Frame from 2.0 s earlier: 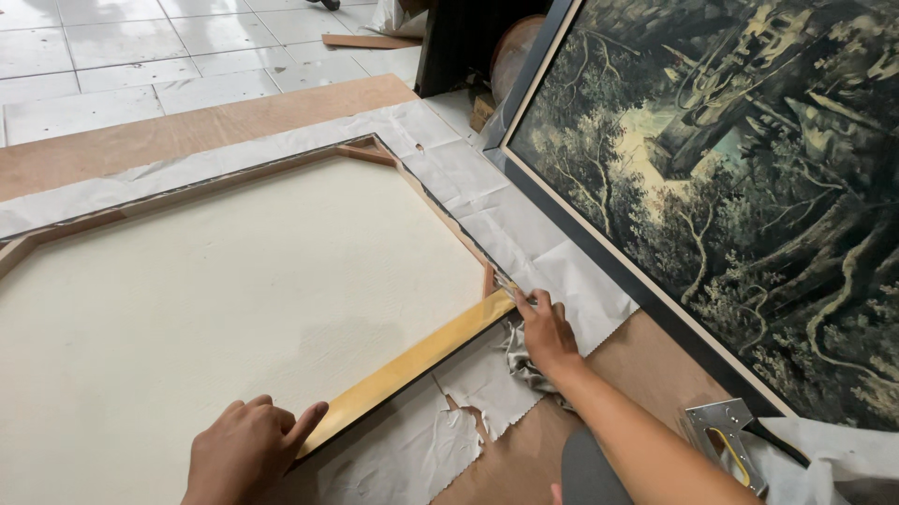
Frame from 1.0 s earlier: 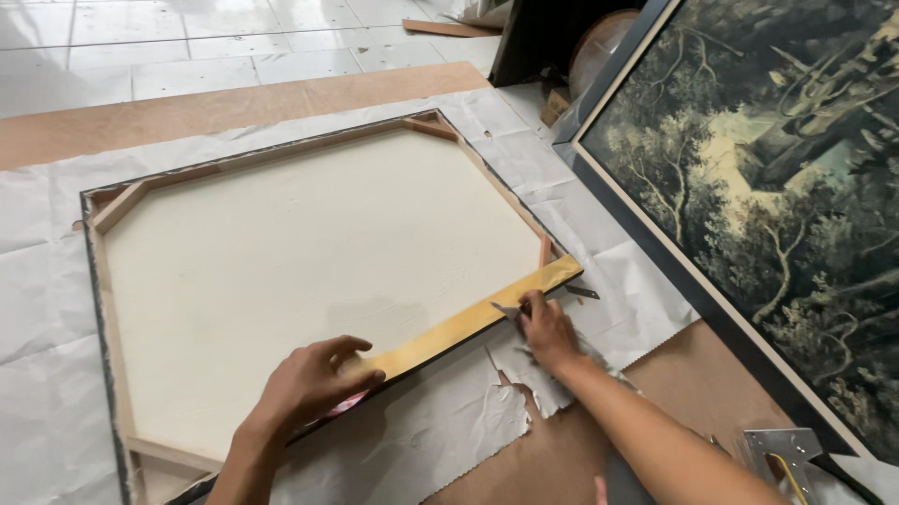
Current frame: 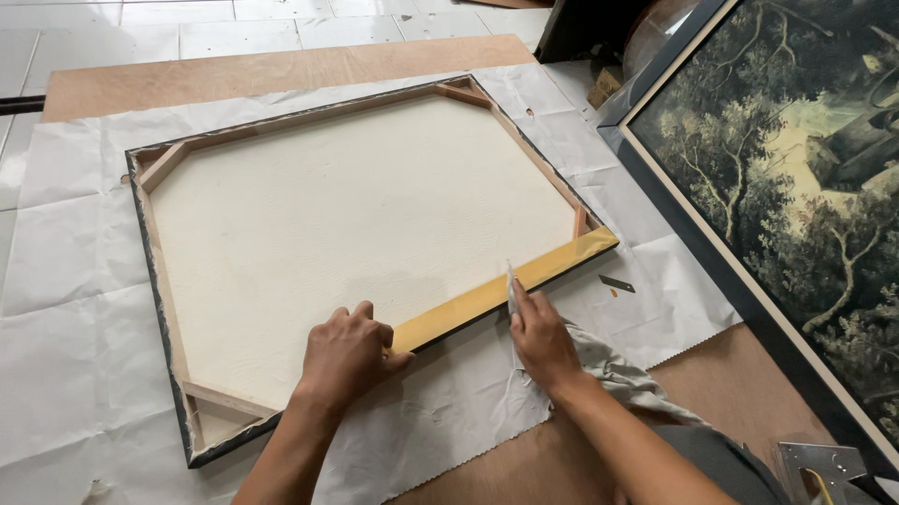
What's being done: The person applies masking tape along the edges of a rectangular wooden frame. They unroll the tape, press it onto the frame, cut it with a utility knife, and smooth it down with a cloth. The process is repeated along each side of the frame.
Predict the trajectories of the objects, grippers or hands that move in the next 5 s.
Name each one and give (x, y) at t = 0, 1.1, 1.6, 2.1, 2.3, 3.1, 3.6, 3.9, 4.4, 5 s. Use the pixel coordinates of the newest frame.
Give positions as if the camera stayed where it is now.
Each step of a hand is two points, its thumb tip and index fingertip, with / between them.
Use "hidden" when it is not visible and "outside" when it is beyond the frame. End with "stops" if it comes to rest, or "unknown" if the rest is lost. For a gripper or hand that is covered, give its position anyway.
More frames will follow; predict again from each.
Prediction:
roll of yellow masking tape: (382, 353) (380, 352) (368, 351) (351, 354) (319, 386) (319, 377) (319, 374) (282, 398) (148, 466) (113, 489)
crumpled grey cloth: (612, 370) (604, 369) (574, 373) (591, 370) (588, 367) (564, 378) (567, 375) (538, 382) (509, 390) (502, 396)
left hand: (418, 358)/(383, 350) (404, 353)/(380, 360) (380, 365)/(381, 323) (351, 373)/(361, 341) (347, 390)/(340, 359) (352, 391)/(328, 367) (352, 381)/(325, 360) (342, 381)/(307, 335) (205, 436)/(175, 423) (186, 472)/(150, 441)
right hand: (517, 319)/(513, 279) (514, 320)/(513, 284) (467, 356)/(456, 313) (489, 326)/(482, 283) (489, 327)/(483, 284) (457, 352)/(447, 308) (483, 341)/(461, 304) (431, 365)/(417, 322) (403, 390)/(379, 342) (397, 391)/(373, 344)

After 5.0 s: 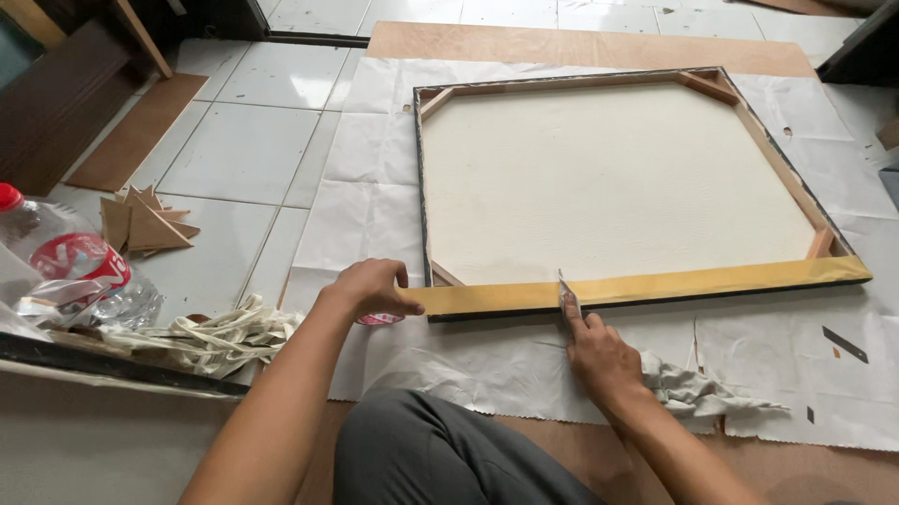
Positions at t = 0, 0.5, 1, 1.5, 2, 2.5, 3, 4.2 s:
crumpled grey cloth: (684, 390) (686, 391) (686, 398) (693, 397) (584, 385) (603, 379) (587, 380) (544, 369)
left hand: (424, 323)/(401, 294) (420, 325)/(416, 307) (421, 326)/(406, 299) (406, 301)/(392, 274) (397, 306)/(404, 286) (385, 312)/(407, 287) (391, 305)/(406, 283) (396, 308)/(405, 284)
right hand: (578, 343)/(569, 297) (577, 344)/(568, 298) (580, 351)/(568, 304) (587, 346)/(573, 301) (470, 346)/(449, 309) (497, 327)/(469, 296) (491, 337)/(465, 307) (445, 344)/(423, 313)

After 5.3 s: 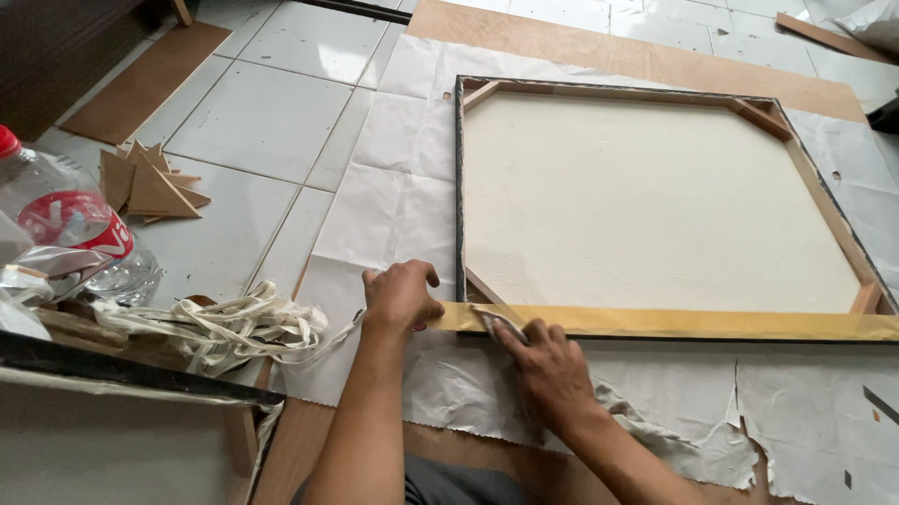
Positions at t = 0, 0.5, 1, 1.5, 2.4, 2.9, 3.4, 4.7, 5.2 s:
roll of yellow masking tape: (421, 320) (422, 322) (421, 322) (422, 322) (419, 322) (426, 324) (424, 330) hidden (451, 330)
crumpled grey cloth: (632, 421) (593, 400) (595, 403) (588, 401) (602, 395) (651, 428) (647, 423) (824, 411) (824, 411)
left hand: (423, 314)/(436, 287) (445, 311)/(435, 288) (443, 309)/(435, 285) (434, 310)/(437, 289) (433, 301)/(437, 286) (439, 306)/(440, 289) (445, 299)/(433, 289) outside/(890, 405) (799, 391)/(773, 343)
right hand: (519, 361)/(495, 323) (478, 346)/(460, 318) (479, 341)/(469, 313) (478, 361)/(458, 322) (487, 328)/(465, 298) (549, 380)/(555, 317) (550, 370)/(526, 323) outside (860, 415)/(893, 426)

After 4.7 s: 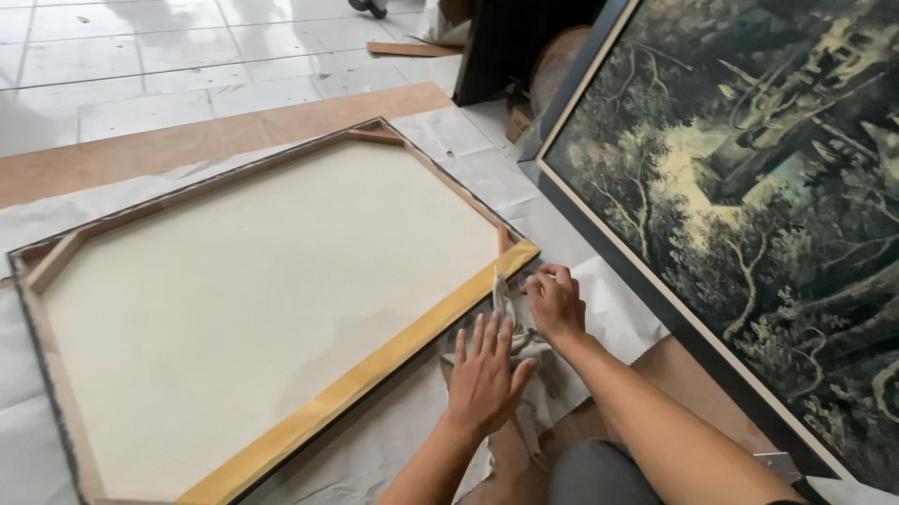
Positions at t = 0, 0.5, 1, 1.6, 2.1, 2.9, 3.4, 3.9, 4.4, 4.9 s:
utility knife blade: (528, 288) (534, 311) (281, 370) outside outside outside outside outside outside outside
left hand: (534, 360)/(511, 320) (430, 375)/(406, 340) outside outside outside outside outside outside outside outside
right hand: (534, 282)/(524, 293) (531, 320)/(554, 310) (271, 389)/(290, 373) outside outside outside outside outside outside outside

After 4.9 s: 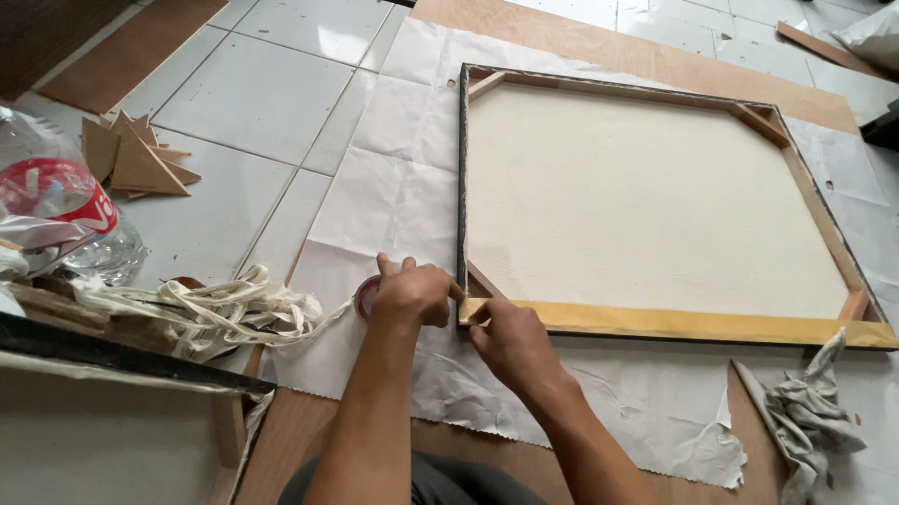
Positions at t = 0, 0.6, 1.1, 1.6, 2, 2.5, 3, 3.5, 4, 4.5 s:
utility knife blade: (476, 318) (513, 292) (506, 300) (508, 306) (526, 328) (529, 386) stops
left hand: (434, 316)/(461, 300) (486, 296)/(488, 296) (480, 296)/(483, 301) (480, 297)/(482, 297) (486, 306)/(489, 306) (479, 258)/(471, 253) (481, 274)/(473, 249) (479, 280)/(474, 249) stops
right hand: (472, 329)/(475, 321) (530, 306)/(523, 297) (522, 307)/(522, 308) (520, 313)/(524, 316) (536, 335)/(538, 334) (548, 390)/(533, 388) (504, 340)/(500, 332) (502, 332)/(501, 328) (500, 330)/(490, 331) (500, 328)/(490, 331)

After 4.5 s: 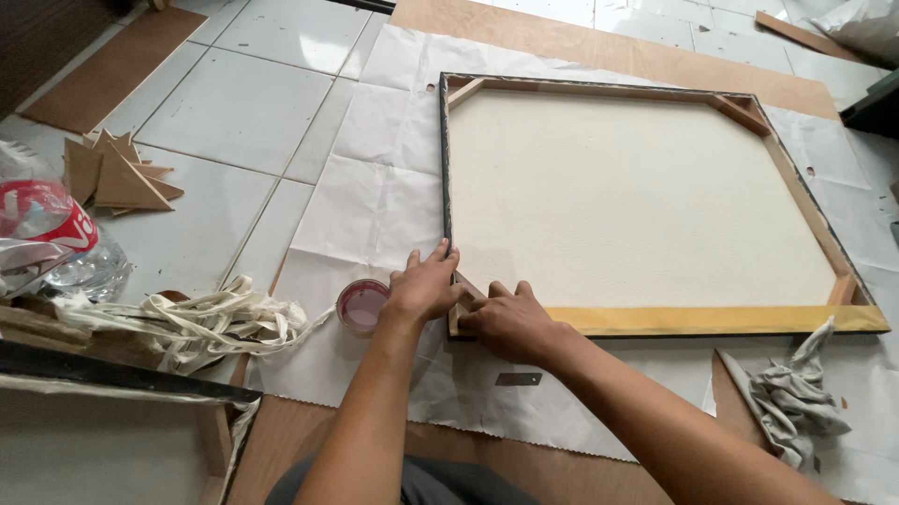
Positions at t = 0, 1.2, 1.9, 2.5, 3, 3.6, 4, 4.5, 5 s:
utility knife blade: (518, 379) (518, 379) (518, 379) (518, 379) (525, 374) (514, 307) (532, 301) (532, 309) (527, 310)
left hand: (461, 286)/(454, 254) (450, 280)/(450, 248) (465, 287)/(450, 248) (538, 311)/(508, 266) (498, 300)/(496, 306) (478, 292)/(494, 302) (487, 302)/(507, 301) (515, 310)/(514, 308) (512, 311)/(513, 308)
right hand: (482, 329)/(473, 333) (498, 342)/(465, 305) (487, 339)/(479, 337) (598, 375)/(593, 368) (543, 383)/(544, 389) (522, 315)/(522, 311) (536, 310)/(538, 306) (535, 319)/(536, 309) (529, 319)/(531, 312)

